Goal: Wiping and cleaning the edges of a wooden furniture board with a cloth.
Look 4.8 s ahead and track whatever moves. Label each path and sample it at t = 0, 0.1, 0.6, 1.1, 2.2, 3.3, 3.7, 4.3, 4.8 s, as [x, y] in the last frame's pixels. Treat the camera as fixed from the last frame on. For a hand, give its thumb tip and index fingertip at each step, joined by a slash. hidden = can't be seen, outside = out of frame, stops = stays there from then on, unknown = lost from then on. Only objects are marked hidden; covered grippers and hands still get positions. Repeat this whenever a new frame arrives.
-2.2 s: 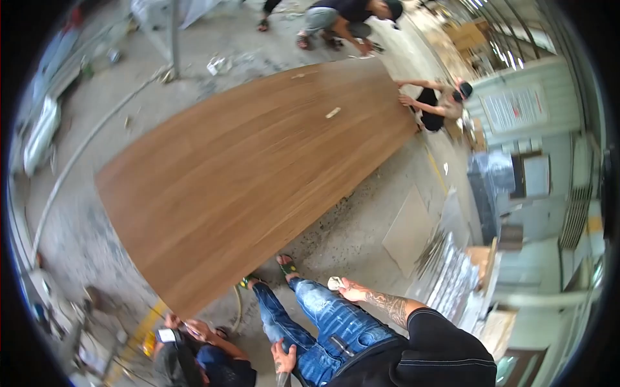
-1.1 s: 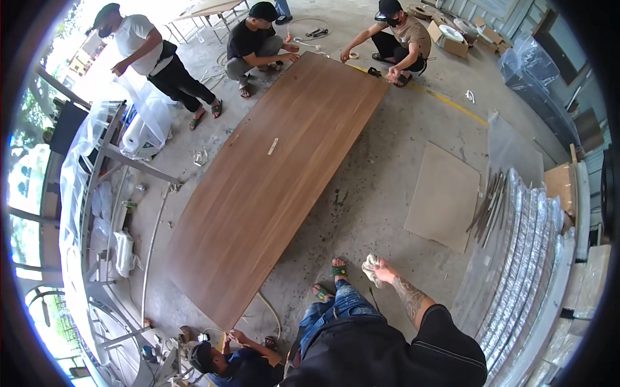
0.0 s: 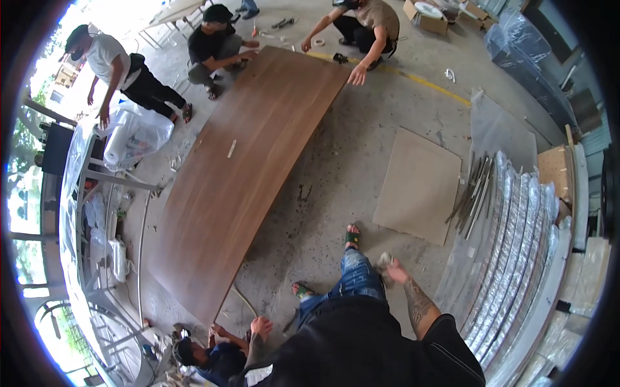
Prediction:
crumpled off-white cloth: [385, 264] [394, 243] [391, 170] [380, 90] [320, 58] stops
left hand: [263, 314]/[266, 316] [275, 306]/[279, 308] [317, 216]/[318, 218] [312, 160]/[313, 163] [342, 63]/[329, 67] outside outside [293, 18]/[303, 19] outside/[307, 2]
right hand: [388, 266]/[391, 260] [398, 242]/[401, 237] [398, 166]/[397, 164] [379, 80]/[380, 82] [368, 89]/[369, 92] [382, 94]/[386, 97] [267, 6]/[260, 12] [293, 17]/[290, 22] [373, 103]/[373, 108]

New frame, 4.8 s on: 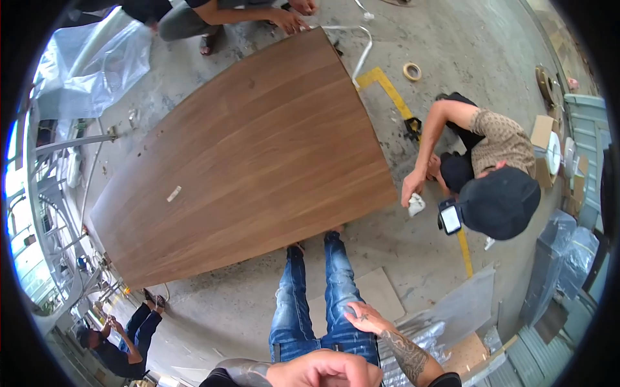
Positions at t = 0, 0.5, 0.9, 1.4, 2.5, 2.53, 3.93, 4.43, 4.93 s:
left hand: outside outside [301, 167]/[306, 148] [268, 75]/[272, 69] [284, 65]/[284, 60] [284, 65]/[285, 60] [291, 74]/[284, 66] [260, 112]/[274, 94] [180, 334]/[175, 320]
right hand: [345, 317]/[348, 304] [349, 309]/[353, 300] [355, 307]/[359, 299] [355, 299]/[360, 293] [340, 281]/[345, 271] [341, 281]/[345, 272] [341, 282]/[347, 275] [344, 276]/[348, 269] [395, 250]/[393, 240]

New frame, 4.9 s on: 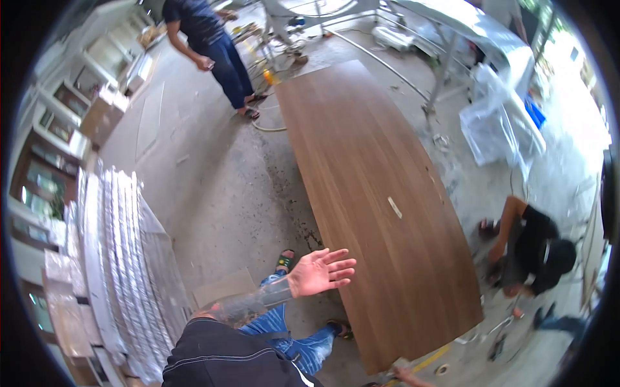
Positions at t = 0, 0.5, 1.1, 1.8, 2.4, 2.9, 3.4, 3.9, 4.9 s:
left hand: [327, 248]/[348, 252] [204, 169]/[217, 164] [215, 112]/[224, 115] [243, 82]/[252, 82] [250, 84]/[255, 83] [271, 83]/[276, 86] [286, 77]/[293, 84] [293, 75]/[301, 83] [294, 75]/[301, 82]
right hand: [342, 381]/[347, 377] [333, 259]/[331, 261] [292, 165]/[293, 168] [299, 131]/[309, 124] [298, 125]/[309, 122] [299, 126]/[309, 123] unknown

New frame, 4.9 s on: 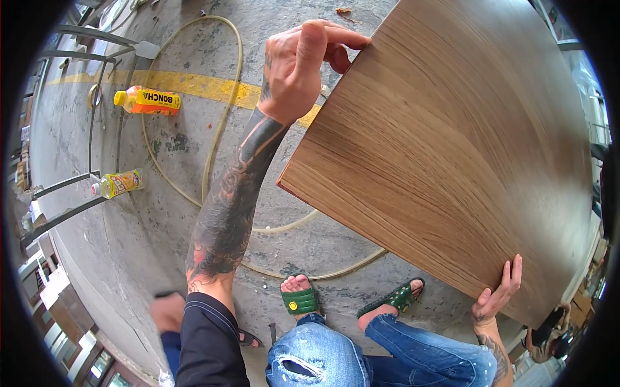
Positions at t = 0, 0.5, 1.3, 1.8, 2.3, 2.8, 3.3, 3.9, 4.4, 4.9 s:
left hand: [312, 24]/[366, 45] [307, 43]/[363, 53] [293, 57]/[352, 61] [282, 74]/[346, 65] [278, 78]/[342, 72] [266, 95]/[337, 77] [261, 112]/[329, 87] [254, 135]/[323, 95] [241, 157]/[317, 106] [232, 174]/[309, 114]

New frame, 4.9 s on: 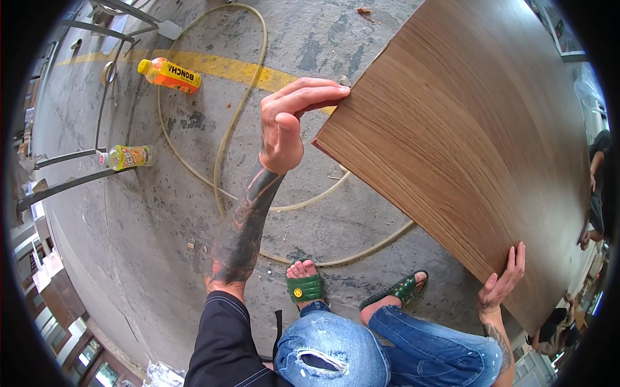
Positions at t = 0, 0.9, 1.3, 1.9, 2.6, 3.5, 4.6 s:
left hand: [277, 124]/[341, 90] [274, 156]/[330, 103] [274, 163]/[328, 112] [272, 178]/[322, 120] [277, 198]/[314, 125] [281, 178]/[324, 115] [273, 183]/[312, 111]

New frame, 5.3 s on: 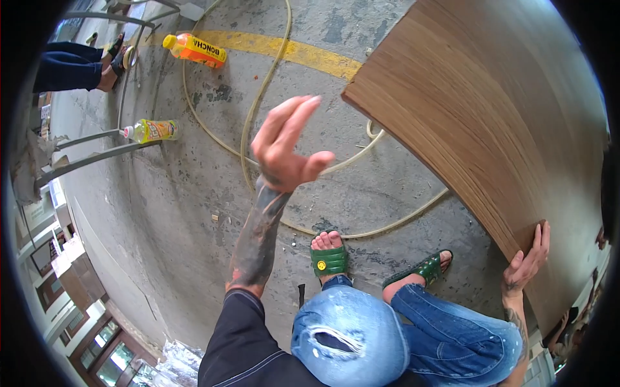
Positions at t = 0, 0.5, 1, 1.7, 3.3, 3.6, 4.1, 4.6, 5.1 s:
left hand: [333, 160]/[308, 99] [295, 81]/[291, 34] [375, 10]/[383, 2] outside [361, 87]/[380, 42] [373, 76]/[389, 35] [380, 66]/[394, 27] [391, 50]/[401, 13] [398, 3]/outside
right hand: [524, 250]/[542, 224] [524, 245]/[538, 221] [553, 174]/[560, 153] [552, 179]/[559, 157] stops

